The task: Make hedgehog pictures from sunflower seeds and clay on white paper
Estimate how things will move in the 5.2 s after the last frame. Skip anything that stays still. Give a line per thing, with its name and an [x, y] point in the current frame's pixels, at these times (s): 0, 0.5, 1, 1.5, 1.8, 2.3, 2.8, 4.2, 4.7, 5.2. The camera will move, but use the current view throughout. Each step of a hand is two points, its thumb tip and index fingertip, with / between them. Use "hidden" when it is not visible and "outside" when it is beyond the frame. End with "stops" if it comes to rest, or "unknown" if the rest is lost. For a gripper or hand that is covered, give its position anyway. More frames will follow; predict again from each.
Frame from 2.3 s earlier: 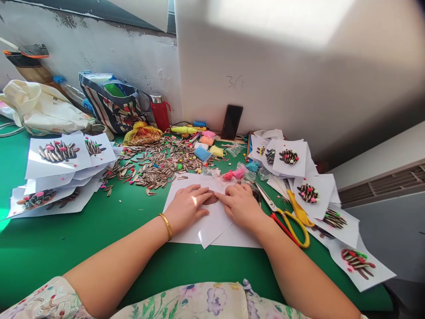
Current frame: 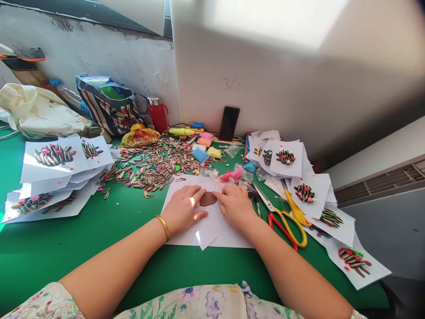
right hand: [221, 201]/[213, 194] [218, 202]/[211, 192] [211, 204]/[202, 196] [208, 206]/[200, 199] [209, 205]/[201, 197] [210, 204]/[200, 196] [213, 201]/[205, 193] [213, 209]/[200, 201] [217, 203]/[211, 193] [204, 203]/[205, 185]

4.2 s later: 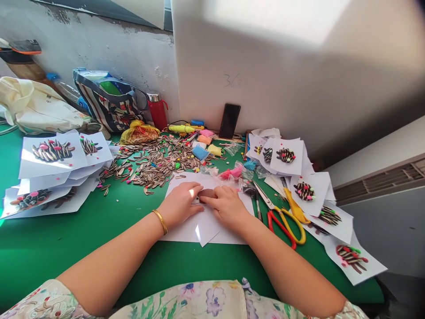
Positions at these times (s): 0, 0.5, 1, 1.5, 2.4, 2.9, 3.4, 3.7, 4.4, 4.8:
right hand: [213, 206]/[201, 199] [217, 200]/[212, 191] [204, 200]/[205, 183] [207, 196]/[210, 179] [212, 196]/[218, 176] [215, 194]/[220, 175] [223, 190]/[222, 178] [221, 209]/[215, 196] [216, 213]/[212, 198] [211, 215]/[208, 199]

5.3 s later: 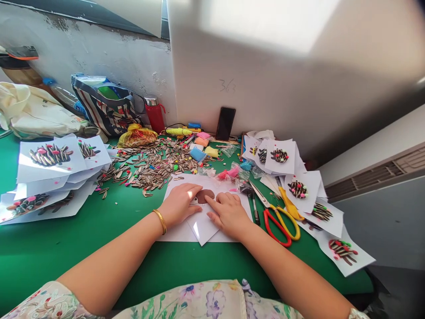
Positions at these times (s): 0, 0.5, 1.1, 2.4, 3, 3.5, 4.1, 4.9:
right hand: [208, 214]/[206, 198] [210, 210]/[209, 194] [209, 208]/[210, 191] [205, 206]/[206, 192] [200, 210]/[202, 195] [201, 213]/[201, 196] [200, 210]/[200, 196] [201, 206]/[201, 193]

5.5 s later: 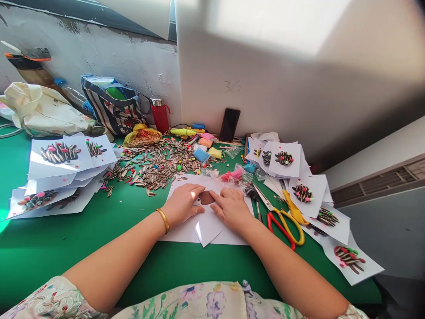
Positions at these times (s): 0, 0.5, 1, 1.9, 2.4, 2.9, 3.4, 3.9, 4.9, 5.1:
left hand: [203, 209]/[206, 191] [202, 209]/[207, 190] [202, 208]/[206, 190] [202, 208]/[208, 190] [204, 218]/[212, 193] [206, 214]/[210, 190] [177, 185]/[176, 171] [166, 174]/[162, 166] [177, 150]/[177, 152] [188, 153]/[190, 151]
right hand: [211, 204]/[210, 192] [209, 214]/[205, 201] [204, 211]/[202, 199] unknown

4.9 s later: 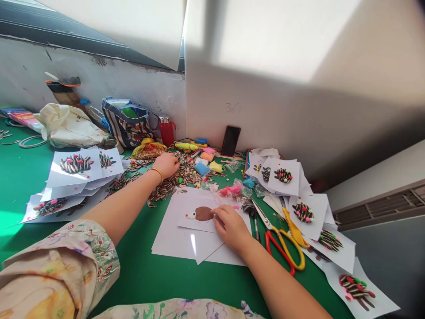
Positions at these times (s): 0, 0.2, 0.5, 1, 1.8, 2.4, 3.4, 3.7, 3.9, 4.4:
left hand: [181, 163]/[181, 165] [191, 166]/[193, 164] [187, 171]/[188, 172] [174, 180]/[175, 172] [179, 174]/[178, 170] [152, 185]/[141, 173] [164, 160]/[162, 167] [163, 163]/[161, 166] [158, 162]/[162, 163] [177, 182]/[175, 172]

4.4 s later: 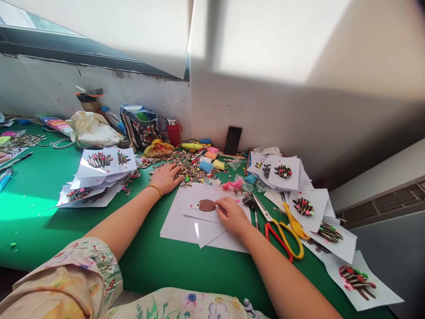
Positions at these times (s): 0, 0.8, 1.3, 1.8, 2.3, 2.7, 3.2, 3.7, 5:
handful of sunflower seeds: hidden hidden [164, 173] [166, 181] [169, 180] [172, 181] [178, 187] [183, 188] [182, 187]
right hand: [219, 209]/[213, 204] [218, 210]/[213, 204] [217, 212]/[210, 208] [182, 218]/[179, 218] [193, 198]/[190, 193] [208, 202]/[204, 192] [204, 221]/[205, 198] [201, 220]/[196, 207] [203, 204]/[198, 198]

